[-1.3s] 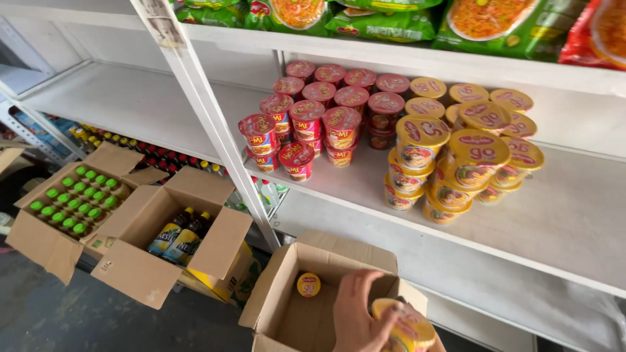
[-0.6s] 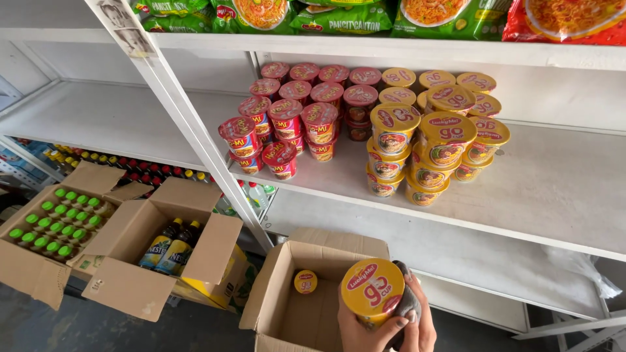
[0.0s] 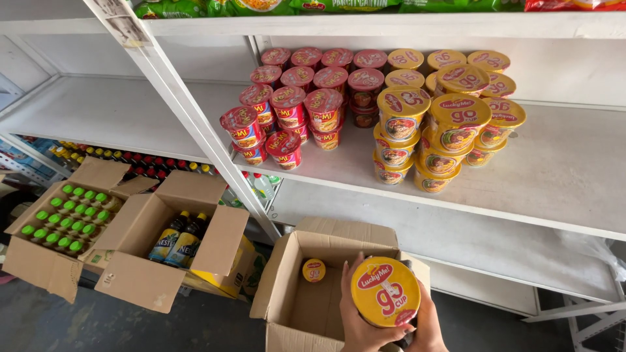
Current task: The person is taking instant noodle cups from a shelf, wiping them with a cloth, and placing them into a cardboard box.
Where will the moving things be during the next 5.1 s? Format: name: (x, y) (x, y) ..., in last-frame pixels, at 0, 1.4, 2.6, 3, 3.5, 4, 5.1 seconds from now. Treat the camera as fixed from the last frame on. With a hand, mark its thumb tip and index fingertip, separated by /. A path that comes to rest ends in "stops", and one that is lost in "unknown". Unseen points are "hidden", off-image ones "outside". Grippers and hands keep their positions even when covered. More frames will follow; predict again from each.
yellow noodle cup: (385, 293) (383, 305) (373, 302) (428, 298) (479, 286) (509, 191) (486, 171)
gray and yellow cloth: (408, 328) (405, 318) (414, 301) stops
left hand: (409, 325)/(364, 261) (394, 331)/(377, 283) (369, 313)/(363, 299) (379, 316)/(393, 289) (463, 303)/(450, 277) (491, 219)/(474, 186) (474, 194)/(461, 170)
right hand: (418, 281)/(398, 276) (411, 344)/(397, 329) (396, 319)/(398, 295) (415, 329)/(437, 298) (489, 309)/(490, 282) (501, 224)/(514, 194) (491, 196)/(499, 170)

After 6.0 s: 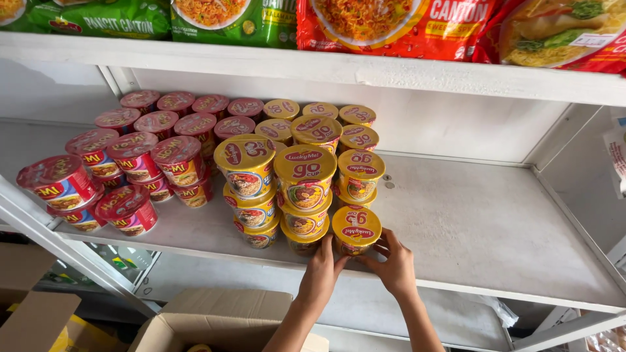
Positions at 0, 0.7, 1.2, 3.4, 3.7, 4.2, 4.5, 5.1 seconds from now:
yellow noodle cup: (355, 231) (345, 242) stops
yellow noodle cup: (199, 348) (199, 348) (199, 348) outside outside outside outside outside
left hand: (347, 258)/(331, 234) (295, 336)/(290, 313) outside outside/(192, 347) outside outside outside outside
right hand: (359, 257)/(374, 231) (323, 343)/(338, 322) outside unknown

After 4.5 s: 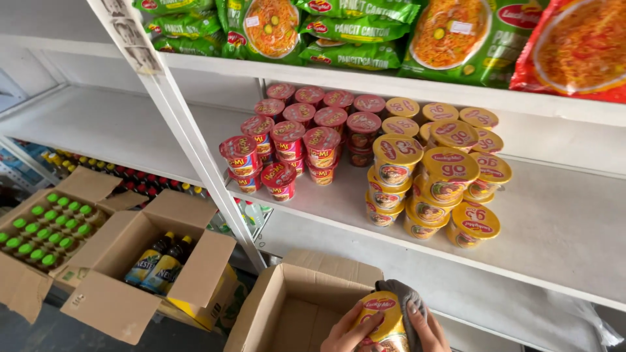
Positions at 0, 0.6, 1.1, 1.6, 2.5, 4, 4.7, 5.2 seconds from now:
yellow noodle cup: (381, 322) (398, 332) (381, 326) outside outside outside outside (423, 319)
gray and yellow cloth: (408, 305) (430, 324) (425, 346) (394, 313) (414, 344) (389, 323) stops
left hand: (380, 341)/(377, 316) (380, 330)/(363, 299) outside/(374, 299) outside/(385, 328) outside/(348, 329) outside/(356, 347) (368, 333)/(393, 334) (420, 322)/(413, 304)
right hand: (415, 303)/(401, 292) (435, 317)/(415, 310) (410, 350)/(427, 311) outside/(419, 343) outside/(413, 349) outside/(400, 338) outside/(435, 331) outside/(472, 316)

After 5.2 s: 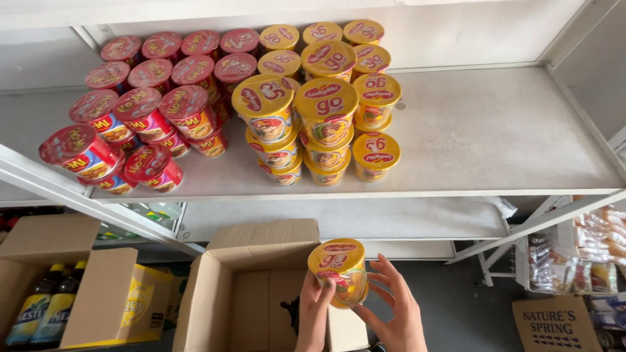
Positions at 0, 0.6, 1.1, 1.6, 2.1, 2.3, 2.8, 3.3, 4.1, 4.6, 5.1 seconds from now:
yellow noodle cup: (339, 272) (385, 171) (380, 133) (380, 135) (378, 138) (379, 138) (381, 138) (380, 138) (377, 139) (385, 140) (389, 139)
left hand: (333, 280)/(328, 259) (380, 200)/(358, 172) (375, 174)/(356, 145) (378, 177)/(356, 151) (375, 178)/(354, 154) (374, 179)/(355, 155) (371, 180)/(357, 155) (377, 183)/(356, 156) (364, 220)/(348, 190) unknown
right hand: (353, 308)/(379, 254) (389, 203)/(414, 159) (383, 165)/(401, 129) (385, 163)/(397, 133) (375, 168)/(388, 141) (377, 168)/(390, 140) (378, 168)/(393, 141) (374, 169)/(393, 140) (371, 174)/(396, 144) (380, 175)/(403, 145) (389, 184)/(428, 150)

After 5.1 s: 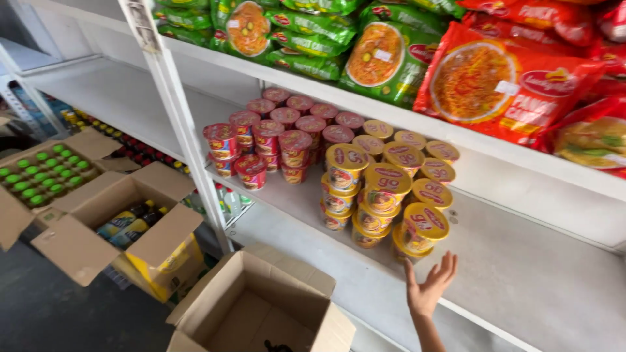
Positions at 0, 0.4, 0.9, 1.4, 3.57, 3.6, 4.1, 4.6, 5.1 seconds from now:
gray and yellow cloth: (278, 347) (278, 347) (278, 347) (278, 347) outside outside outside outside outside
large open cardboard box: (259, 313) (259, 313) (259, 313) (259, 313) outside outside outside outside outside
right hand: (408, 261)/(453, 252) (369, 311)/(397, 290) (310, 308)/(312, 297) (258, 324)/(259, 315) outside outside outside outside outside

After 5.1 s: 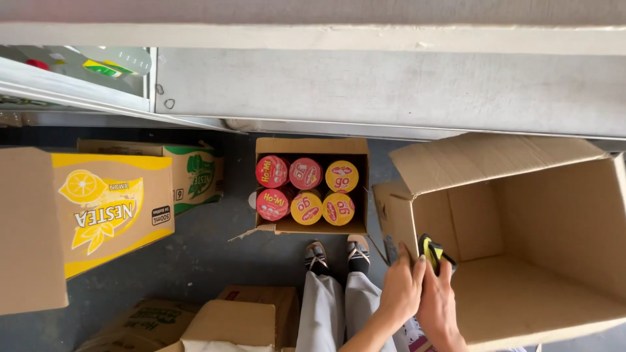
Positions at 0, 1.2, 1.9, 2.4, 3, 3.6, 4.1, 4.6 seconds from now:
yellow noodle cup: (337, 209) (335, 219) (339, 249) (384, 294) (392, 266) (373, 299) outside outside
gray and yellow cloth: (434, 254) (391, 235) (410, 264) (484, 289) (526, 302) outside outside outside
large open cardboard box: (499, 240) (505, 222) stops
left hand: (421, 257)/(404, 245) (334, 236)/(325, 198) (339, 257)/(324, 233) outside/(373, 278) (401, 303)/(399, 286) (361, 305)/(362, 237) outside outside
right hand: (416, 279)/(419, 259) (378, 257)/(382, 242) (427, 279)/(446, 265) (539, 317)/(502, 278) (530, 341)/(523, 318) outside outside outside

